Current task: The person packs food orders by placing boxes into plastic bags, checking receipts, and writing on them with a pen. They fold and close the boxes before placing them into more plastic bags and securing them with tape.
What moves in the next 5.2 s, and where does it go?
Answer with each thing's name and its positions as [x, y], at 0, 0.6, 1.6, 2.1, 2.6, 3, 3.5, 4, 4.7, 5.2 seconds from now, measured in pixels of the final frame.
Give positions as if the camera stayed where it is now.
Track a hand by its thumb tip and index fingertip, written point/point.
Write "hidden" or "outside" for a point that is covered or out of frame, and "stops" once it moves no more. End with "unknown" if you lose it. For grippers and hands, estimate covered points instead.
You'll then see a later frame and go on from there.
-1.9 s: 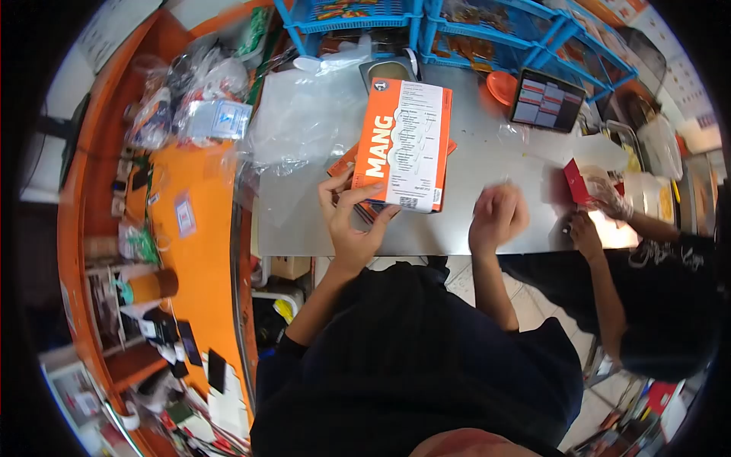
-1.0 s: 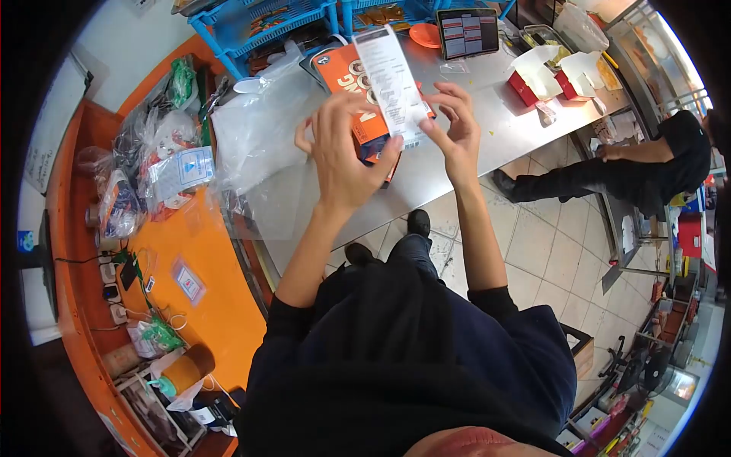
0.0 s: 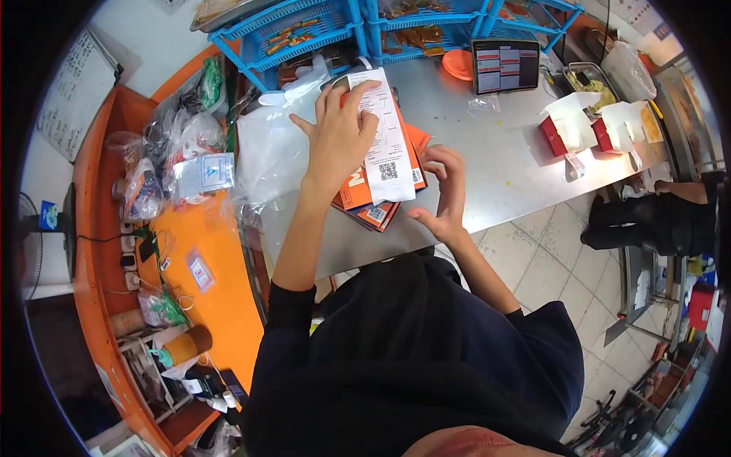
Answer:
stack of orange MANG food boxes: [375, 154] [379, 158] [375, 150] [365, 152] [365, 151] [368, 151] [370, 161] [378, 161] [395, 162] [380, 167]
long white order receipt: [382, 135] [378, 139] [385, 143] [366, 154] [374, 148] [377, 150] [379, 165] [388, 165] [412, 159] [392, 162]
left hand: [367, 117]/[371, 89] [366, 119]/[372, 93] [387, 80]/[381, 72] [350, 87]/[350, 82] [360, 84]/[353, 94] [367, 77]/[362, 101] [316, 178]/[286, 158] [336, 179]/[303, 161] [325, 206]/[341, 194] [302, 169]/[285, 163]
right hand: [403, 218]/[425, 153] [400, 213]/[413, 205] [396, 98]/[398, 98] [414, 78]/[408, 76] [389, 122]/[377, 92] [408, 79]/[391, 65] [397, 139]/[409, 117] [408, 142]/[412, 127] [447, 129]/[409, 134] [488, 208]/[507, 183]

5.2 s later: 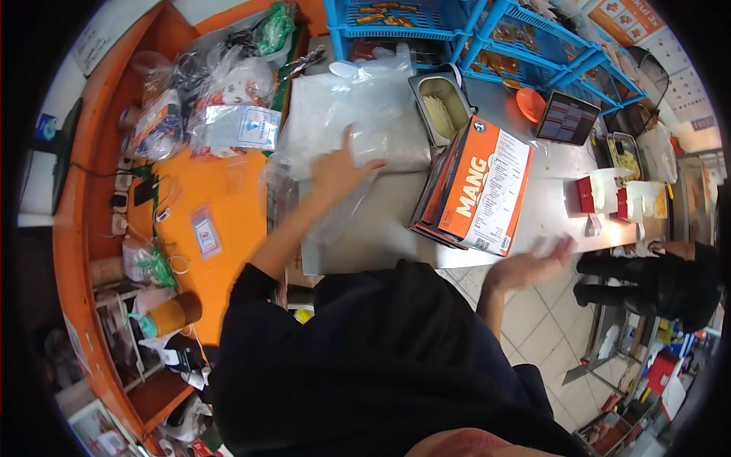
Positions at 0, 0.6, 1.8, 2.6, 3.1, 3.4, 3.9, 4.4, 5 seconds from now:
large clear plastic bag: [348, 126] [336, 104] [490, 94] [580, 341] [438, 352] [459, 377] [398, 294] [389, 287] [388, 315]
left hand: [373, 159]/[352, 145] [330, 129]/[339, 119] [304, 89]/[299, 91] [477, 293]/[475, 336] [348, 326]/[324, 300] [324, 374]/[323, 363] [305, 295]/[307, 290] [351, 327]/[350, 319] [381, 333]/[376, 334]
right hand: [559, 259]/[571, 241] [358, 149]/[355, 137] [652, 112]/[635, 76] [636, 388]/[642, 385] [537, 412]/[545, 382] [573, 350]/[570, 340] [475, 277]/[482, 271] [554, 127]/[578, 118] [555, 152]/[568, 149]

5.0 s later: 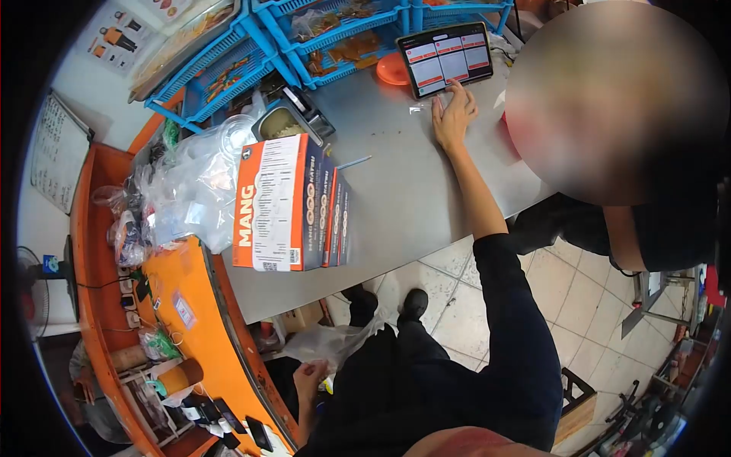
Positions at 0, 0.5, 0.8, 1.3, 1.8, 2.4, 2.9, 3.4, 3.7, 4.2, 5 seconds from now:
large clear plastic bag: [329, 344] [325, 316] [402, 298] [490, 316] [482, 338] [460, 307] [437, 365] [256, 357] [191, 316] [169, 306] [169, 306]
pair of printed receipts: hidden hidden hidden hidden hidden hidden hidden [216, 434] [216, 434] outside outside
left hand: [323, 362]/[322, 364] [356, 327]/[344, 319] [376, 319]/[364, 327] [477, 363]/[498, 349] [465, 381]/[477, 381] [455, 340]/[460, 318] [283, 442]/[267, 448] [227, 427]/[220, 434] [212, 426]/[212, 425] [215, 454]/[215, 452] outside
right hand: [437, 100]/[450, 88] [358, 333]/[358, 329] [472, 314]/[473, 320] [519, 385]/[525, 383] [542, 406]/[536, 413] [527, 433]/[518, 421] [597, 370]/[594, 347] [214, 398]/[204, 397] [162, 343]/[147, 343] [197, 419]/[186, 419] [207, 431]/[207, 425]

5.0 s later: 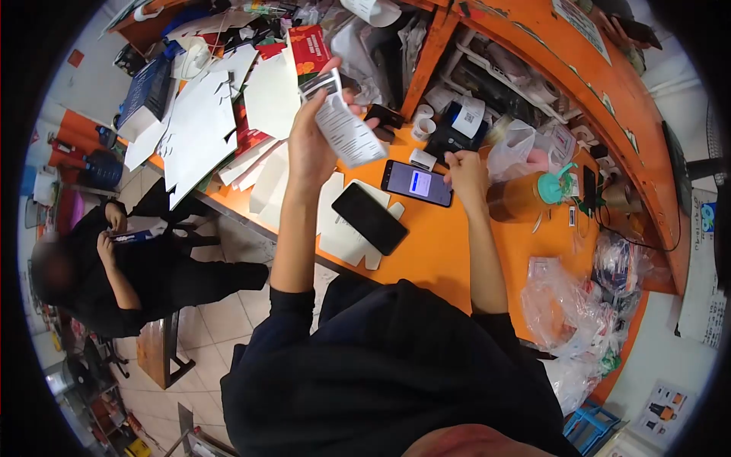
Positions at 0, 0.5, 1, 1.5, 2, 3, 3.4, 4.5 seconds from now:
pair of printed receipts: [345, 123] [424, 118] [452, 120] [454, 119] [356, 151] [425, 130] [389, 111] [447, 168]
printed receipt with QR code: [468, 117] [468, 117] [468, 117] [469, 114] [469, 112] [470, 140] [492, 130] [420, 131]
left hand: [319, 92]/[339, 65] [424, 128]/[409, 107] [454, 83]/[463, 66] [444, 48]/[475, 36] [335, 102]/[351, 87] [469, 160]/[456, 97] [433, 91]/[431, 92] [521, 243]/[536, 226]
right hand: [440, 156]/[445, 158] [444, 129]/[450, 102] [466, 165]/[472, 150] [476, 171]/[470, 179] [425, 124]/[432, 122] [505, 116]/[514, 114] [565, 159]/[589, 164] [526, 313]/[540, 301]

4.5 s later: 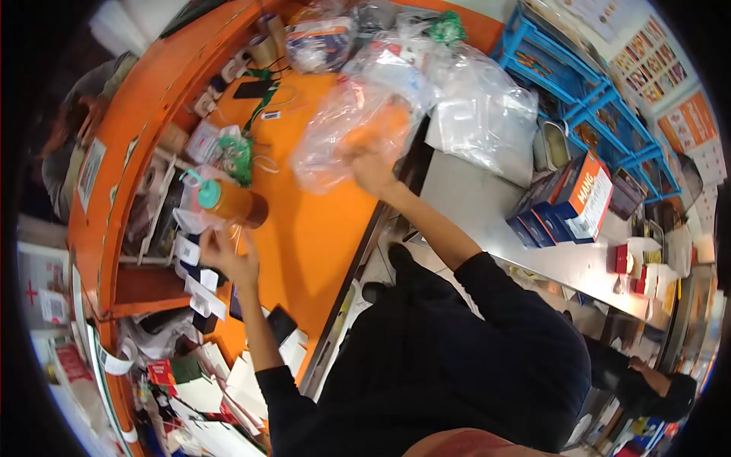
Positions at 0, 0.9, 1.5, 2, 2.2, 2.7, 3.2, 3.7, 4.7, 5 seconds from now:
stack of orange MANG food boxes: [568, 201] [568, 201] [568, 201] [570, 203] [570, 201] [561, 217] [579, 221] [517, 133] [454, 180] [471, 170]
long white order receipt: [594, 206] [594, 206] [594, 206] [586, 207] [584, 204] [579, 215] [595, 210] [541, 114] [462, 163] [481, 154]
large clear plastic bag: [352, 131] [505, 176] [447, 174] [457, 186] [457, 186] [457, 186] [457, 186] [457, 186] [451, 211] [463, 207]
left hand: [247, 229]/[228, 220] [500, 169]/[507, 156] [452, 190]/[465, 171] [566, 148]/[557, 170] [577, 153]/[578, 183] [541, 187]/[552, 200] [583, 169]/[583, 201] [474, 94]/[479, 119] [425, 161]/[426, 128] [499, 158]/[479, 114]
right hand: [356, 171]/[342, 156] [626, 234]/[635, 228] [479, 203]/[487, 175] [609, 218]/[584, 201] [607, 217]/[582, 202] [590, 246]/[577, 229] [597, 242]/[580, 236] [602, 154]/[564, 147] [503, 200]/[495, 203] [499, 191]/[499, 184]

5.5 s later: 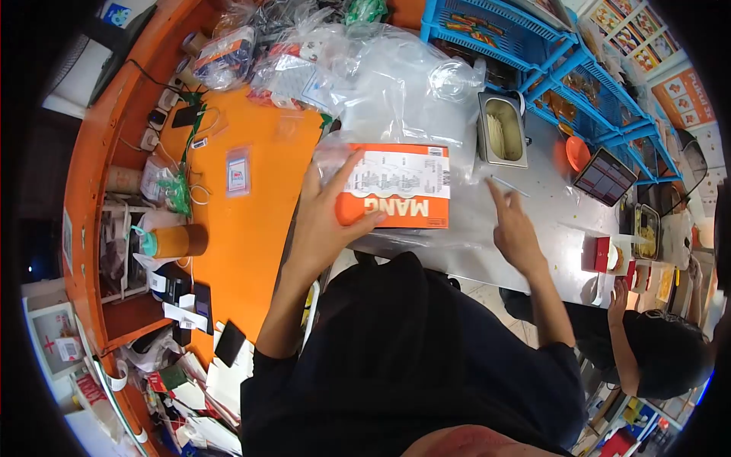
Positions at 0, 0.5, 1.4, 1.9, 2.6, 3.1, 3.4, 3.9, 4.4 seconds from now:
stack of orange MANG food boxes: [392, 186] [412, 198] [399, 209] [381, 231] stops
long white order receipt: [397, 174] [414, 188] [396, 196] [380, 215] stops
large clear plastic bag: [400, 200] [479, 197] [390, 198] [399, 217] [394, 201] stops
crumpled clear plastic bag: [402, 82] [402, 82] [402, 82] [402, 82] [313, 83] [276, 106] [272, 100] [243, 112] [243, 112]
clear bag of white plastic spoons: hidden hidden hidden hidden [461, 67] [441, 74] [445, 80] [386, 25] [383, 37]
left hand: [377, 217]/[356, 156] [388, 226]/[373, 161] [263, 202]/[172, 132] [269, 281]/[183, 204] [264, 110]/[251, 95] [305, 119]/[317, 87] [269, 107]/[277, 76] [376, 28]/[378, 15] [358, 38]/[372, 38]
right hand: [505, 226]/[491, 193] [631, 193]/[645, 167] [358, 189]/[373, 162] [444, 85]/[453, 71] [432, 50]/[436, 43] [401, 78]/[398, 68] [466, 64]/[468, 60] [438, 12]/[434, 11] [434, 30]/[439, 34]

